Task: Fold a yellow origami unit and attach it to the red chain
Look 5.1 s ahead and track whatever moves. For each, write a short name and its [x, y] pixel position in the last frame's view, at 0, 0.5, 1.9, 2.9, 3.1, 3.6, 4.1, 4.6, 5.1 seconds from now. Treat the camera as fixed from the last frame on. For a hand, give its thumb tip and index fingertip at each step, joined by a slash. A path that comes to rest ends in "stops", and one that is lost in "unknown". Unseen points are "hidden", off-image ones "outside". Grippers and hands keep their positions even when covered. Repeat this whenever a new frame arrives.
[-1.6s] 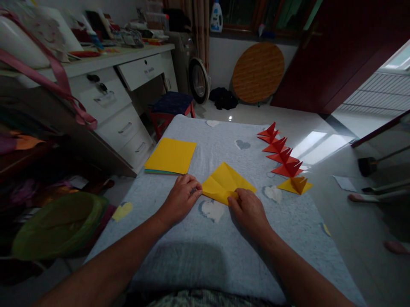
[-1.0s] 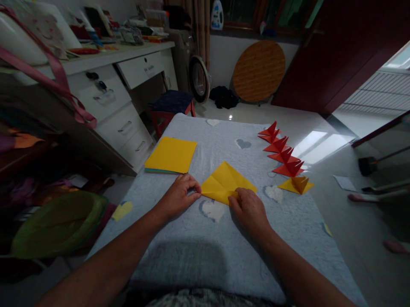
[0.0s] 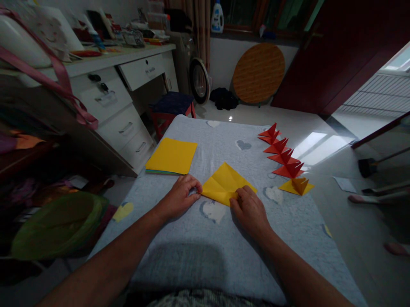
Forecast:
left hand: [199, 194]/[201, 194] [200, 194]/[200, 196] [196, 192]/[197, 194] [191, 193]/[198, 190] [190, 193]/[198, 190] [206, 193]/[208, 192] [202, 194]/[203, 195] [200, 191]/[200, 195] [198, 193]/[199, 194]

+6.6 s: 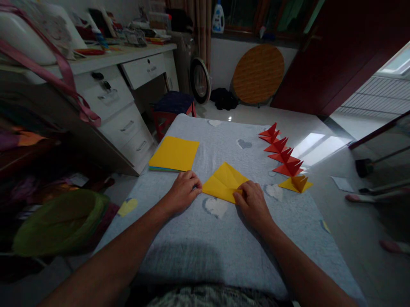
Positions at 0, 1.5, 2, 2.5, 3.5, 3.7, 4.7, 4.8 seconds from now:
left hand: [201, 190]/[201, 191] [197, 188]/[200, 189] [197, 188]/[199, 188] [199, 194]/[204, 192] [204, 211]/[204, 195] [206, 207]/[204, 189] [198, 197]/[203, 187] [197, 196]/[203, 186]
right hand: [237, 193]/[237, 193] [225, 208]/[214, 198] [216, 203]/[204, 194] [219, 208]/[210, 196] [218, 207]/[209, 195] [218, 207]/[209, 195] [217, 202]/[205, 194] [216, 202]/[204, 194]

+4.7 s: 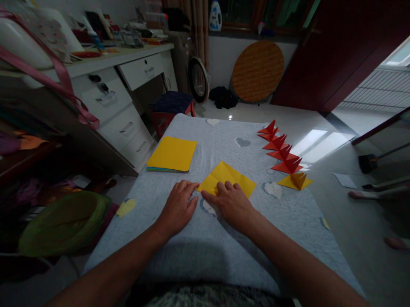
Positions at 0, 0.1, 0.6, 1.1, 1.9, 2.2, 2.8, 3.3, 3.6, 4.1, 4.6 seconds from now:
left hand: [196, 196]/[201, 186] [195, 196]/[200, 186] [195, 196]/[200, 185] [195, 196]/[200, 186] [198, 202]/[202, 197] [202, 202]/[209, 193] [206, 211]/[210, 197] [204, 210]/[205, 196] [203, 209]/[201, 199] [204, 193]/[209, 180] [206, 186]/[211, 173]
right hand: [215, 201]/[203, 193] [214, 201]/[202, 193] [211, 200]/[199, 190] [212, 198]/[197, 186] [219, 203]/[210, 197] [219, 203]/[212, 197] [219, 220]/[216, 200] [233, 225]/[230, 203] [244, 228]/[240, 209] [251, 192]/[255, 172] [248, 181]/[250, 166]

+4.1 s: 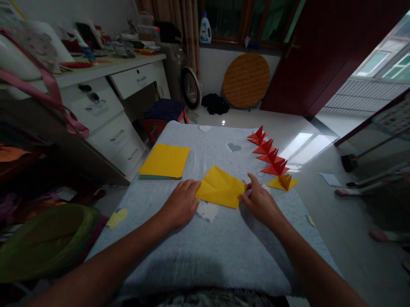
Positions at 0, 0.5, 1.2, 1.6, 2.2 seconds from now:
creased yellow origami sheet: [219, 187] [216, 180] [212, 182] [211, 182] [217, 187]
left hand: [197, 199]/[202, 185] [198, 191]/[203, 178] [209, 206]/[208, 180] [200, 210]/[207, 180] [199, 197]/[206, 188]
right hand: [243, 195]/[246, 176] [239, 184]/[240, 170] [222, 204]/[218, 207] [225, 203]/[217, 196] [222, 205]/[222, 210]

